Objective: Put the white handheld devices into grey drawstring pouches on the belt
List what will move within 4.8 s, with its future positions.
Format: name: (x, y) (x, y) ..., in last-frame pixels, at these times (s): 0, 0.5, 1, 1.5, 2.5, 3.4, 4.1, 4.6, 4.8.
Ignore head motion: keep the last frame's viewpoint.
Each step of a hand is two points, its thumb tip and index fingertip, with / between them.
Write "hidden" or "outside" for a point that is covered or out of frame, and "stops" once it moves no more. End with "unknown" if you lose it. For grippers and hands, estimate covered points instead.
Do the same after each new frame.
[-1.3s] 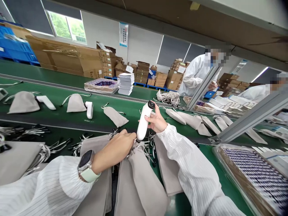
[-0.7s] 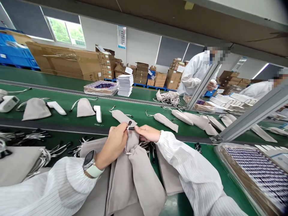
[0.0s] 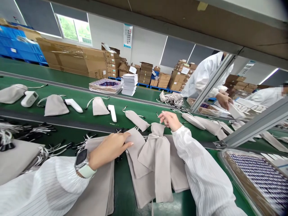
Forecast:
white handheld device: (112, 112) (112, 112) (112, 112) (112, 112) (112, 112) (112, 112) (155, 116) (152, 122) hidden
grey drawstring pouch: (163, 168) (163, 168) (163, 168) (163, 168) (163, 168) (181, 116) hidden hidden hidden
grey drawstring pouch: (150, 147) (143, 158) (146, 159) (145, 160) (169, 123) (174, 123) hidden hidden hidden
grey drawstring pouch: (137, 159) (134, 180) (134, 180) (134, 180) (133, 181) (136, 182) (143, 181) (146, 178) (135, 177)
left hand: (132, 142)/(132, 134) (137, 139)/(136, 122) (136, 136)/(135, 138) (137, 133)/(126, 144) (131, 149)/(128, 146) (137, 146)/(135, 149) (141, 148)/(139, 151) (141, 141)/(138, 144) (137, 135)/(136, 137)
right hand: (161, 115)/(158, 118) (146, 133)/(145, 133) (157, 119)/(154, 118) (165, 111)/(162, 113) (168, 121)/(174, 121) (177, 115)/(179, 120) (156, 115)/(166, 100) (153, 113)/(154, 109) (141, 124)/(138, 137)

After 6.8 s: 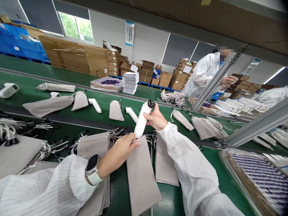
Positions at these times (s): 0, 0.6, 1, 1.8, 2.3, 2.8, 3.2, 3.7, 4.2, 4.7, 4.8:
white handheld device: (131, 114) (131, 114) (131, 114) (158, 114) (152, 115) hidden hidden hidden hidden hidden hidden
white handheld device: (95, 105) (95, 105) (95, 105) (95, 105) (95, 105) (95, 105) (95, 105) (95, 105) (149, 111) (143, 118) hidden
grey drawstring pouch: (142, 177) (137, 156) (142, 141) (179, 120) (179, 120) (179, 120) (179, 120) hidden hidden hidden hidden
grey drawstring pouch: hidden (125, 189) (125, 189) (135, 175) (133, 171) (124, 172) (142, 162) (177, 118) (200, 119) stops
grey drawstring pouch: hidden hidden hidden hidden hidden hidden (152, 193) (138, 171) (131, 174) (133, 172) (121, 167)
left hand: (139, 142)/(133, 145) (132, 131)/(126, 137) (134, 133)/(136, 136) (132, 142)/(130, 145) (135, 137)/(134, 141) (132, 127)/(132, 130) (131, 125)/(134, 133) (126, 147)/(128, 146) (135, 141)/(132, 144) (137, 136)/(137, 139) (134, 131)/(135, 132)
right hand: (144, 113)/(148, 104) (148, 111)/(146, 114) (140, 130)/(139, 121) (155, 112)/(160, 101) (153, 113)/(160, 102) (138, 123)/(134, 134) (146, 123)/(143, 117) (179, 107)/(190, 103) (153, 116)/(153, 109) (144, 113)/(149, 101) (141, 113)/(135, 121)

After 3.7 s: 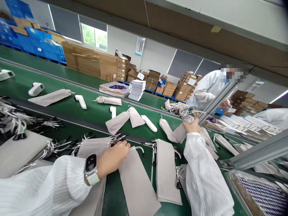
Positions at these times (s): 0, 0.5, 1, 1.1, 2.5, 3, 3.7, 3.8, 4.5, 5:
white handheld device: (149, 124) (155, 120) (150, 127) hidden hidden hidden hidden hidden hidden hidden
white handheld device: (113, 112) (113, 112) (113, 112) (113, 112) (113, 112) (113, 112) (148, 126) (148, 127) hidden hidden
grey drawstring pouch: (182, 131) (209, 135) stops
grey drawstring pouch: (137, 183) (131, 186) (135, 184) (125, 176) (154, 133) (180, 134) stops
grey drawstring pouch: (166, 171) (166, 171) (166, 171) (166, 171) (145, 175) (136, 183) (140, 181) (141, 181) (130, 175) (152, 171)
grey drawstring pouch: hidden hidden hidden hidden hidden hidden hidden hidden (140, 204) (138, 195)
left hand: (127, 154)/(128, 153) (137, 149)/(134, 152) (141, 144)/(141, 147) (138, 138)/(139, 139) outside (136, 155)/(143, 148) (139, 152)/(136, 155) (141, 150)/(137, 154) (136, 135)/(134, 137) (138, 132)/(142, 140)
right hand: (184, 119)/(195, 116) (156, 124)/(157, 117) (150, 121)/(155, 110) (147, 122)/(139, 129) (151, 128)/(152, 124) (158, 128)/(157, 124) (151, 121)/(157, 108) (151, 120)/(156, 109) (146, 123)/(139, 132) (137, 154)/(131, 137)

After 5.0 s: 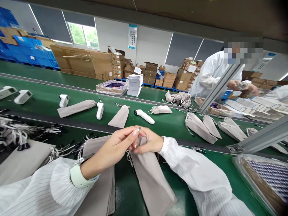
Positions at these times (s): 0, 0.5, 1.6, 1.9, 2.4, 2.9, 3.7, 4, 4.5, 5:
white handheld device: (144, 116) (144, 116) (144, 116) (144, 116) (144, 116) (176, 113) hidden hidden hidden hidden
white handheld device: (100, 110) (100, 110) (100, 110) (100, 110) (100, 110) (100, 110) (100, 110) (100, 110) (100, 110) (165, 114)
grey drawstring pouch: (151, 174) (165, 137) (170, 139) (177, 143) (176, 152) (173, 157) stops
grey drawstring pouch: (147, 190) (146, 184) (147, 183) (150, 178) (157, 177) (153, 180) (130, 179) (156, 170) (182, 119) hidden
grey drawstring pouch: hidden hidden hidden hidden hidden hidden (153, 184) (153, 181) (153, 178) (146, 178)
left hand: (137, 129)/(143, 136) (140, 148)/(144, 144) (139, 143)/(140, 139) (127, 151)/(132, 152) (141, 148)/(142, 141) (142, 147)/(140, 149) (137, 134)/(136, 138) (138, 135)/(138, 149) (150, 177)/(151, 171) (136, 150)/(137, 150)
right hand: (139, 151)/(131, 135) (161, 119)/(151, 116) (159, 126)/(151, 124) (170, 124)/(167, 125) (165, 123)/(165, 126) (175, 108)/(179, 100) (149, 121)/(152, 132) (153, 138)/(144, 127) (182, 110)/(190, 108) (166, 114)/(170, 106)

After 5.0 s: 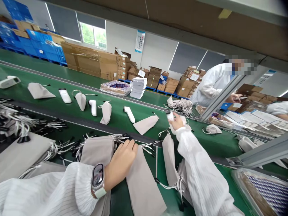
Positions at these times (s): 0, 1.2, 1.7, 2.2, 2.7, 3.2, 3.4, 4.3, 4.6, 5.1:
white handheld device: (171, 120) (159, 124) (152, 143) hidden hidden hidden hidden hidden hidden hidden
white handheld device: (130, 114) (130, 114) (130, 114) (130, 114) (130, 114) (130, 114) (169, 122) (145, 140) hidden hidden
grey drawstring pouch: (144, 183) (148, 182) (135, 181) (140, 177) (159, 169) (200, 133) (206, 137) stops
grey drawstring pouch: hidden hidden hidden hidden (146, 195) (150, 184) (147, 180) (137, 179) (131, 177) (153, 183)
left hand: (135, 152)/(136, 152) (144, 144)/(142, 149) (141, 140)/(142, 144) (139, 136)/(138, 138) (145, 142)/(151, 144) (135, 160)/(139, 145) (127, 156)/(127, 153) (142, 143)/(140, 145) (139, 134)/(136, 136) (146, 142)/(147, 150)
right hand: (167, 119)/(172, 112) (165, 113)/(168, 106) (146, 131)/(140, 145) (150, 127)/(144, 138) (140, 163)/(134, 143) (179, 126)/(182, 120) (169, 125)/(171, 118) (147, 134)/(142, 137) (151, 128)/(148, 136) (142, 156)/(138, 135)

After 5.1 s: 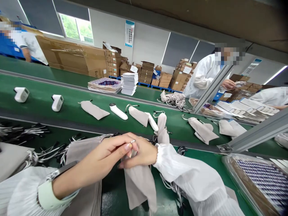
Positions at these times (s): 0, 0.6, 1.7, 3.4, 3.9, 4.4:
white handheld device: (152, 122) (152, 122) (171, 107) hidden hidden hidden
white handheld device: (118, 112) (118, 112) (118, 112) (118, 112) (162, 118) (176, 113)
grey drawstring pouch: (140, 183) (183, 125) hidden hidden hidden hidden
grey drawstring pouch: (136, 179) (138, 173) (146, 180) (170, 102) (174, 113) (174, 113)
stack of grey drawstring pouches: (86, 195) (86, 195) (86, 195) (85, 180) (131, 182) (130, 185)
left hand: (133, 141)/(135, 149) (128, 147)/(131, 145) (136, 148)/(135, 153) (99, 152)/(100, 134) (130, 154)/(140, 144) (134, 156)/(133, 163)
right hand: (130, 156)/(127, 134) (162, 119)/(164, 116) (173, 102)/(185, 94) (194, 99)/(191, 98) (161, 120)/(163, 112) (173, 103)/(180, 98)

